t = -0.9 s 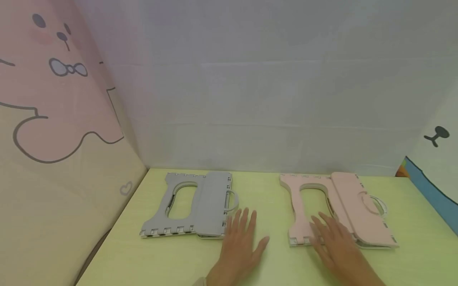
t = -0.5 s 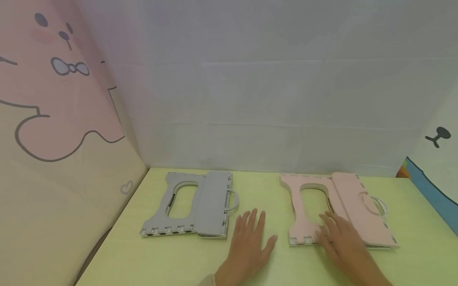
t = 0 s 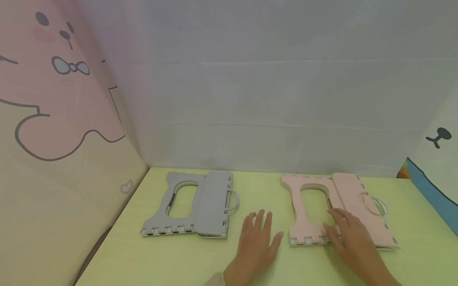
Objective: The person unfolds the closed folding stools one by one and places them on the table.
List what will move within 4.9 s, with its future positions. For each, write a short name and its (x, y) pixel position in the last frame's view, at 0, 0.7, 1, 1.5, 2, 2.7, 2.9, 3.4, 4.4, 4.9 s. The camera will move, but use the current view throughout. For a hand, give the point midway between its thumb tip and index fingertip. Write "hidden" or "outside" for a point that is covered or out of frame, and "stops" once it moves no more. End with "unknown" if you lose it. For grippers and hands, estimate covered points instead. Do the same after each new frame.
left hand: (274, 222) (285, 223) (288, 223) (294, 223) (301, 224) (308, 228) (310, 229) stops
right hand: (325, 217) (341, 211) (350, 208) (360, 205) (371, 205) (379, 205) (381, 205) stops

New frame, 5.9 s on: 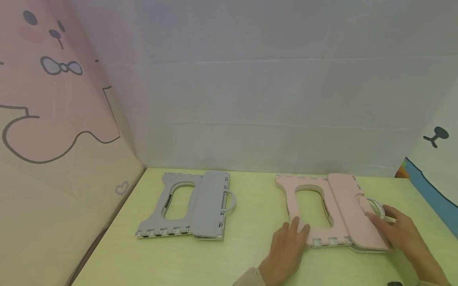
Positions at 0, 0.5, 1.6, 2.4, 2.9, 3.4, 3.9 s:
left hand: (307, 235) (308, 236) (304, 240) (302, 242) (301, 243) (303, 245) (306, 245)
right hand: (378, 208) (378, 206) (379, 199) (381, 196) (381, 195) (381, 192) (384, 193)

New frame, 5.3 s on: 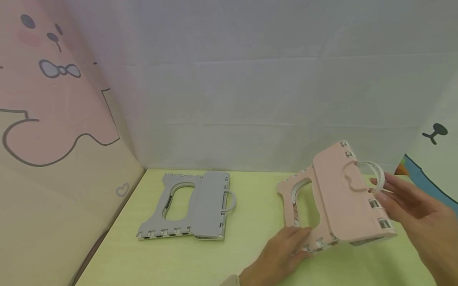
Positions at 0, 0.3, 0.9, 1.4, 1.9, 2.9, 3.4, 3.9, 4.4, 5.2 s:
pink and white folding stool: (334, 199) (333, 198) (330, 196) (330, 195) (329, 195) (325, 194) (324, 195) stops
left hand: (310, 243) (311, 243) (312, 240) (314, 239) (314, 239) (318, 237) (319, 239) (319, 239) stops
right hand: (380, 185) (377, 184) (369, 184) (362, 182) (358, 182) (348, 180) (346, 182) (343, 183) (341, 185) (345, 194)

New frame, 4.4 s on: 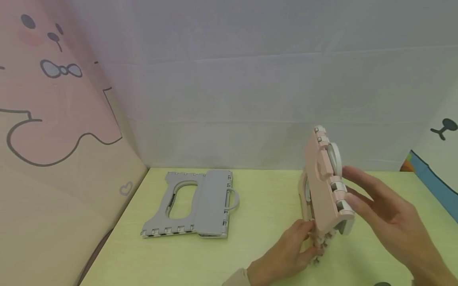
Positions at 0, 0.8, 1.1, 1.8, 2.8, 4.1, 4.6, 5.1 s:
right hand: (346, 184) (351, 193) (349, 197) (343, 207) (339, 218) (329, 222) (327, 226) (323, 228)

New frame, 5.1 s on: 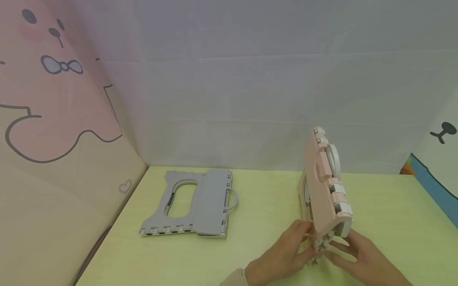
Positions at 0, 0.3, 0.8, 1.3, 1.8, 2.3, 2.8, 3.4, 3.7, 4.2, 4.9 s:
left hand: (320, 239) (319, 240) (318, 240) (316, 239) (315, 240) (312, 239) (310, 239) (307, 239) (306, 239) (303, 238) (300, 238)
right hand: (322, 229) (320, 230) (320, 233) (321, 234) (323, 233) (326, 234) (329, 235) (330, 234) (332, 236) (335, 237) (337, 235)

